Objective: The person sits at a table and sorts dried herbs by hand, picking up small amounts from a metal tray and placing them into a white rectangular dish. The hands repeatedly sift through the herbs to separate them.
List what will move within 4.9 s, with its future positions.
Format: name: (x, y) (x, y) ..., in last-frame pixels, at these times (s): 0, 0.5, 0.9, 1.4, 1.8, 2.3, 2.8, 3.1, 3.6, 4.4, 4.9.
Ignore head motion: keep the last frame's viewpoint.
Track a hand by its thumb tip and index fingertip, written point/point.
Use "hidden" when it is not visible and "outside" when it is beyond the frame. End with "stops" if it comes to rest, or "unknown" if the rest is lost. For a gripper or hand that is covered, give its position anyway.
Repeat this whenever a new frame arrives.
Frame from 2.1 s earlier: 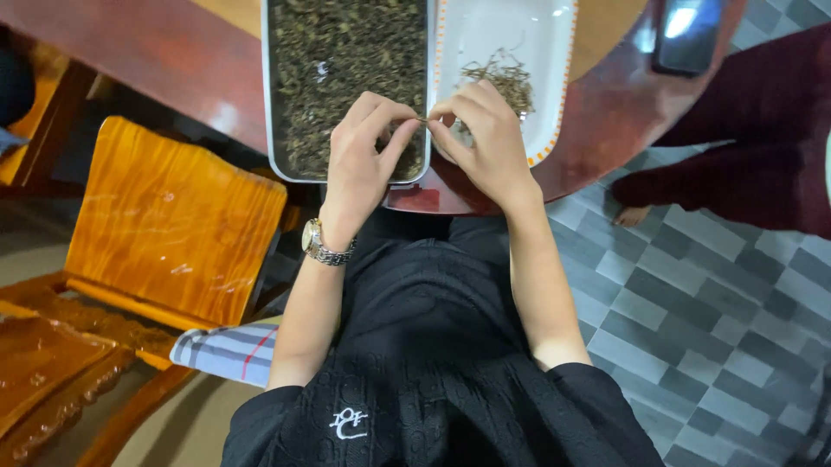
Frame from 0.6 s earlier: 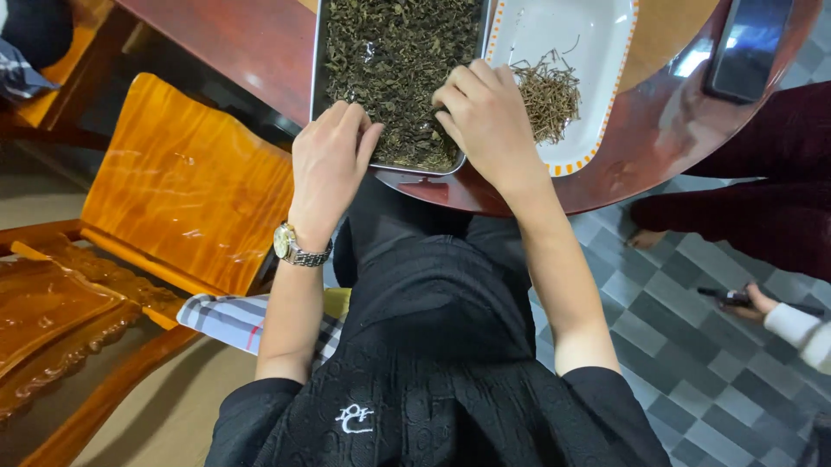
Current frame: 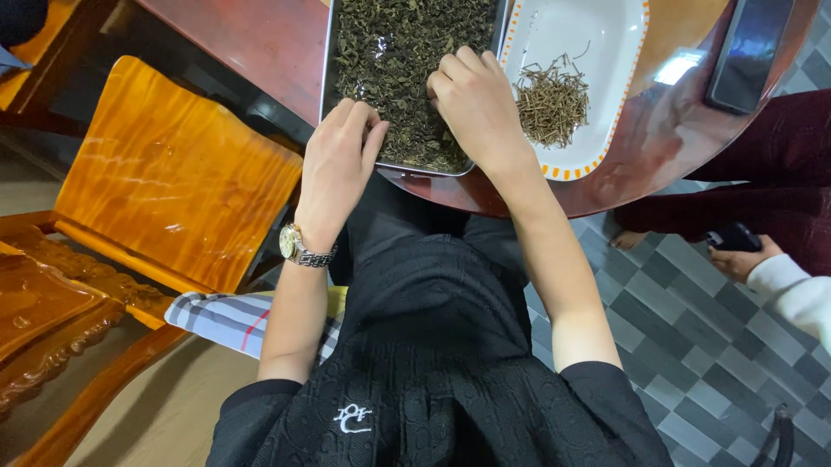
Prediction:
left hand: (385, 122)/(373, 134) (396, 115)/(383, 111) (388, 111)/(386, 112) (401, 82)/(412, 74) (404, 72)/(405, 78) (379, 84)/(402, 75) (381, 82)/(401, 81) (382, 87)/(404, 77) (392, 82)/(407, 80) (527, 131)/(570, 128) (467, 103)/(451, 96)
right hand: (441, 89)/(440, 95) (440, 96)/(443, 99) (440, 92)/(442, 100) (435, 97)/(445, 103) (440, 105)/(447, 103) (455, 105)/(461, 96) (472, 107)/(473, 102) (519, 112)/(518, 104) (573, 110)/(573, 108) (564, 122)/(567, 134) (559, 121)/(569, 121)

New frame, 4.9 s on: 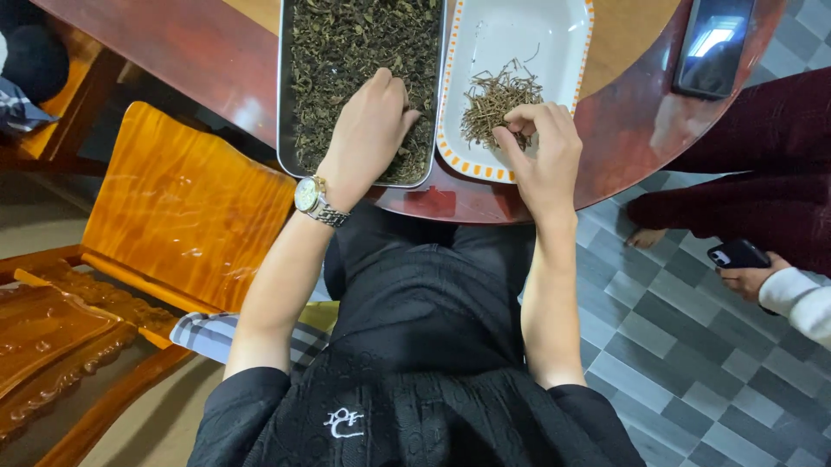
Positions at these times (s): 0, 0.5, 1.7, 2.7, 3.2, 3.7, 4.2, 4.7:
left hand: (416, 117)/(399, 111) (384, 110)/(400, 115) (381, 156)/(377, 155) (375, 123)/(397, 112) (384, 118)/(392, 122) (404, 120)/(398, 122) (383, 135)/(382, 129) (384, 133)/(380, 127)
right hand: (500, 126)/(508, 125) (498, 126)/(502, 130) (393, 140)/(396, 143) (525, 119)/(522, 134) (541, 132)/(534, 150) (525, 134)/(523, 142) (396, 135)/(414, 126) (390, 134)/(404, 129)

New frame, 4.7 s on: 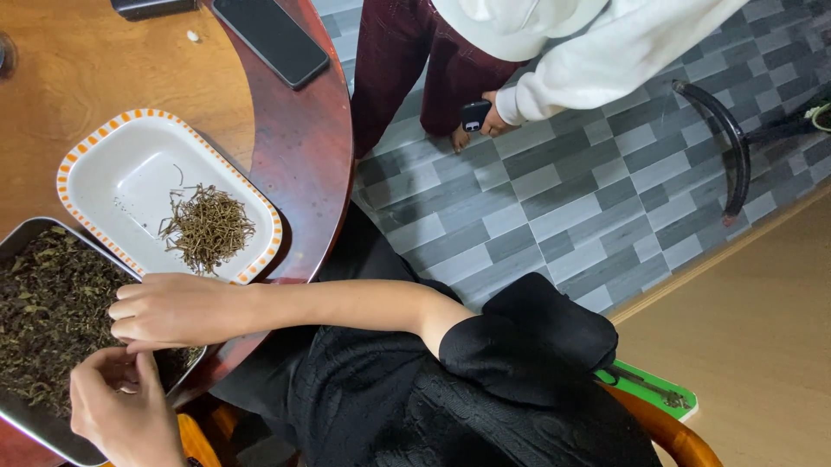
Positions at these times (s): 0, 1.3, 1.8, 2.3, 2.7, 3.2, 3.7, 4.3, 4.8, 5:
left hand: (136, 353)/(122, 358) (142, 347)/(120, 331) (145, 347)/(127, 330) (135, 339)/(129, 342) (77, 391)/(66, 392) (56, 410)/(45, 415) (95, 396)/(82, 397) (90, 399)/(94, 398) (90, 375)/(85, 361) (89, 369)/(85, 355)
right hand: (130, 358)/(141, 338) (159, 332)/(166, 320) (172, 283)/(187, 279) (194, 233)/(214, 228) (158, 281)/(178, 272) (136, 344)/(120, 351) (107, 352)/(127, 341) (112, 357)/(117, 352) (105, 358)/(106, 359) (114, 339)/(114, 345)

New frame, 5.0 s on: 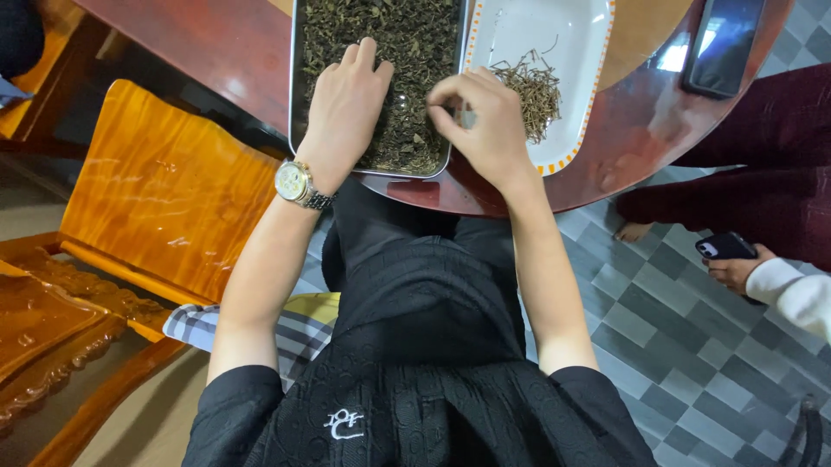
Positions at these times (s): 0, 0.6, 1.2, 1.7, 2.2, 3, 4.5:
left hand: (361, 92)/(375, 83) (396, 112)/(388, 106) (387, 114)/(397, 116) (411, 126)/(395, 124) (382, 110)/(371, 105) (407, 122)/(407, 112) (416, 101)/(410, 87)
right hand: (434, 104)/(433, 109) (534, 101)/(527, 106) (531, 103)/(528, 107) (540, 111)/(539, 110) (419, 114)/(427, 117) (504, 108)/(502, 109) (528, 104)/(526, 112)

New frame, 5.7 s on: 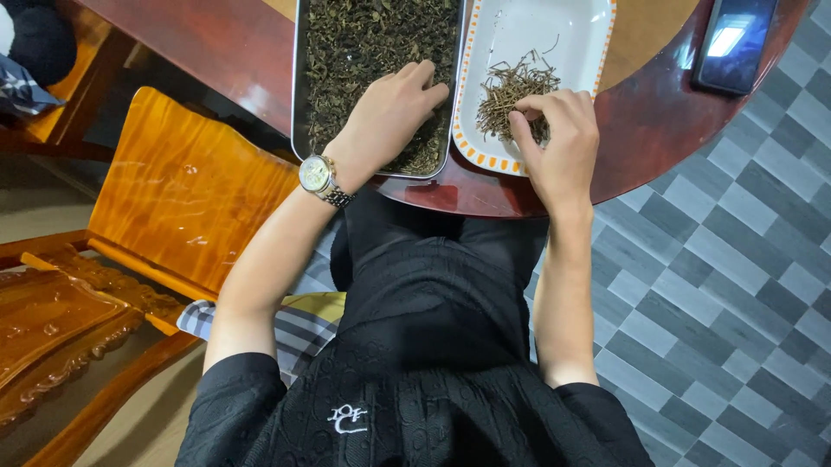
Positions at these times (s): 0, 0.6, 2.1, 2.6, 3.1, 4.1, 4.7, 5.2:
left hand: (425, 104)/(426, 103) (405, 106)/(422, 109) (392, 120)/(392, 132) (400, 127)/(400, 131) (402, 123)/(398, 125) (409, 132)/(412, 127) (403, 137)/(369, 81) (407, 73)/(382, 55)
right hand: (515, 109)/(518, 111) (508, 113)/(513, 115) (522, 99)/(520, 102) (512, 110)/(515, 115) (432, 121)/(434, 115) (409, 123)/(416, 130) (525, 95)/(520, 93) (505, 96)/(506, 98)

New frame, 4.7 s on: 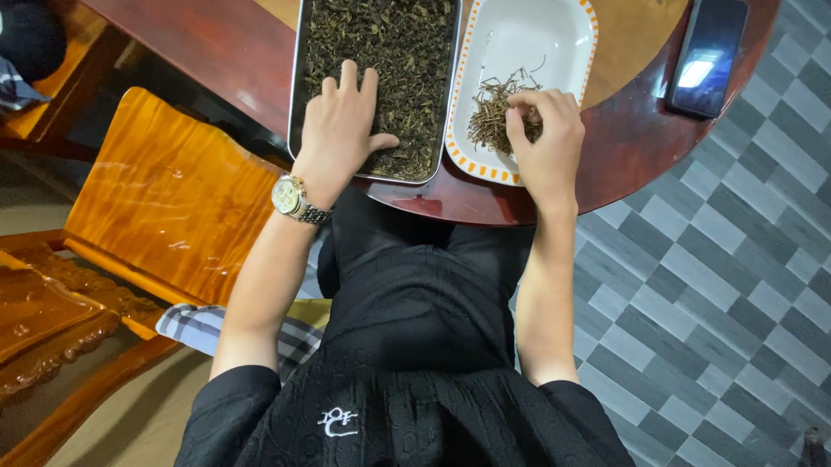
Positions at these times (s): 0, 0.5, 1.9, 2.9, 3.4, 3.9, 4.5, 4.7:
left hand: (397, 144)/(366, 89) (403, 83)/(379, 65) (459, 124)/(453, 123) (290, 101)/(288, 105) (357, 113)/(346, 101) (340, 107)/(355, 110) (473, 129)/(476, 129) (454, 112)/(460, 115)
right hand: (514, 107)/(509, 105) (495, 107)/(496, 109) (482, 112)/(483, 119) (493, 110)/(492, 114) (491, 112)/(491, 117) (491, 112)/(492, 119) (478, 119)/(486, 122) (481, 112)/(486, 117)

